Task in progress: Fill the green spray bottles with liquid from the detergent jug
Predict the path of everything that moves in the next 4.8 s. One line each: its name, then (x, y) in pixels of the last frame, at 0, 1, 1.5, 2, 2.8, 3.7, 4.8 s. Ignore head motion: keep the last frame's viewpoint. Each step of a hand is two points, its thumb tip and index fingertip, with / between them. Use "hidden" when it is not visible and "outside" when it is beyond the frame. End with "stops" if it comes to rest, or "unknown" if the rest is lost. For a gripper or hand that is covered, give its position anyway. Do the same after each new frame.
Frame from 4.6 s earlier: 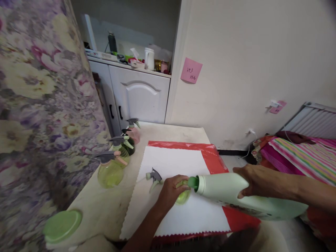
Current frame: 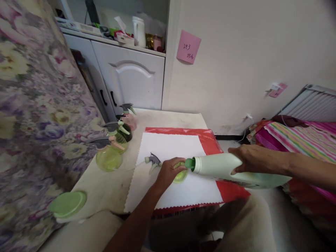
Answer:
pale green detergent jug: (240, 171) (234, 176) (226, 146) (207, 127) (188, 129) stops
round yellow-green spray bottle: (180, 173) (181, 173) (180, 172) (180, 170) (180, 170) (181, 171) (190, 179)
left hand: (186, 168)/(188, 163) (187, 167)/(188, 162) (185, 168)/(187, 163) (183, 169)/(186, 161) (182, 170)/(186, 161) (184, 181)/(179, 159) (160, 178)/(159, 171)
right hand: (234, 171)/(234, 162) (232, 175)/(233, 168) (237, 144)/(243, 146) (212, 130)/(216, 133) (198, 138)/(202, 133) (196, 184)/(197, 166) (193, 191)/(193, 168)

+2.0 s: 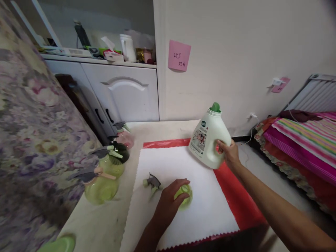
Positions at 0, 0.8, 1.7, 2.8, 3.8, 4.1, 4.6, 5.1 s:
pale green detergent jug: (209, 139) (189, 142) (193, 144) stops
round yellow-green spray bottle: (184, 196) (184, 196) (186, 197) (198, 205) (198, 205) stops
grey spray head with pale green trigger: (153, 182) (153, 182) (153, 182) (153, 182) (163, 190) (166, 187) (175, 187) (192, 173)
left hand: (187, 195)/(190, 183) (186, 196)/(190, 184) (190, 209)/(182, 180) (162, 207)/(160, 197) (166, 202)/(165, 202) (166, 209)/(164, 205) (172, 206)/(172, 205) (192, 194)/(194, 199)
right hand: (216, 141)/(221, 144) (201, 151)/(205, 145) (205, 211)/(203, 187) (202, 220)/(199, 189) (202, 218)/(199, 189) (202, 216)/(198, 189) (203, 215)/(199, 189) (203, 213)/(199, 189)

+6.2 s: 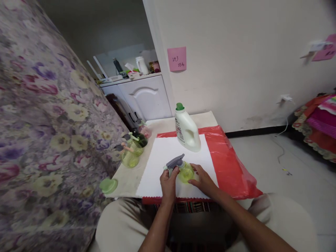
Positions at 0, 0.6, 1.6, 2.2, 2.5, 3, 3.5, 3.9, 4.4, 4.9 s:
grey spray head with pale green trigger: (175, 162) (180, 160) (179, 162) (176, 159) (176, 159) (168, 155) (169, 157) (167, 156) stops
left hand: (177, 167)/(177, 167) (180, 164)/(179, 163) (179, 172)/(178, 165) (181, 165)/(182, 161) (183, 164)/(183, 162) (176, 161)/(177, 155) stops
right hand: (190, 181)/(189, 164) (185, 164)/(183, 159) (181, 166)/(183, 160) (185, 181)/(189, 161) (184, 183)/(187, 163) (184, 190)/(187, 166) (185, 192)/(187, 166) (185, 191)/(188, 164) (185, 188)/(191, 165) (191, 182)/(190, 165)

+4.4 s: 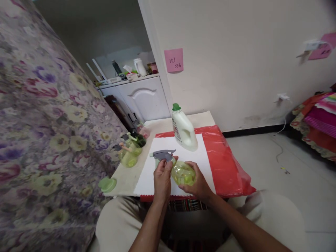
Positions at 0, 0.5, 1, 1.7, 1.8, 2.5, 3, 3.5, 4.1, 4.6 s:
grey spray head with pale green trigger: (163, 155) (163, 153) (166, 154) (163, 153) (165, 154) (165, 154) (165, 156) (170, 158) (173, 161) (175, 160)
left hand: (171, 161)/(172, 156) (172, 160)/(173, 155) (174, 161)/(176, 157) (171, 160)/(173, 156) (172, 160)/(175, 156) (173, 160)/(175, 157) (172, 162)/(175, 157) (176, 165)/(180, 160) (183, 180)/(178, 163) (184, 180)/(179, 162)
right hand: (180, 186)/(186, 164) (185, 180)/(185, 164) (193, 162)/(180, 175) (190, 164)/(178, 172) (191, 164)/(177, 176) (189, 166)/(177, 175) (188, 165)/(178, 178) (188, 166)/(179, 182) (187, 168)/(185, 169) (184, 180)/(185, 163)

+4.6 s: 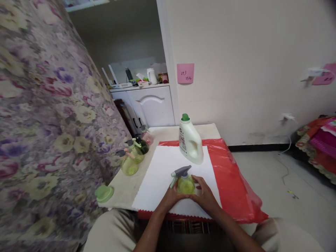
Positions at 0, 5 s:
round yellow-green spray bottle: (186, 185) (215, 140)
grey spray head with pale green trigger: (182, 172) (215, 127)
right hand: (190, 195)/(191, 176) (203, 181)/(203, 168)

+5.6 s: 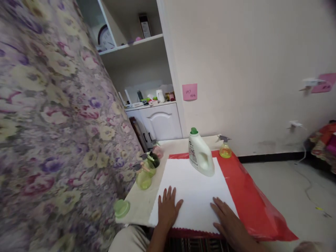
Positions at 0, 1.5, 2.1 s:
green spray bottle with pink trigger: (144, 178) (200, 201) (209, 215)
left hand: (179, 201)/(174, 189) (203, 204)/(194, 191) (197, 193)/(199, 186)
right hand: (216, 224)/(210, 206) (207, 225)/(208, 192) outside/(200, 204)

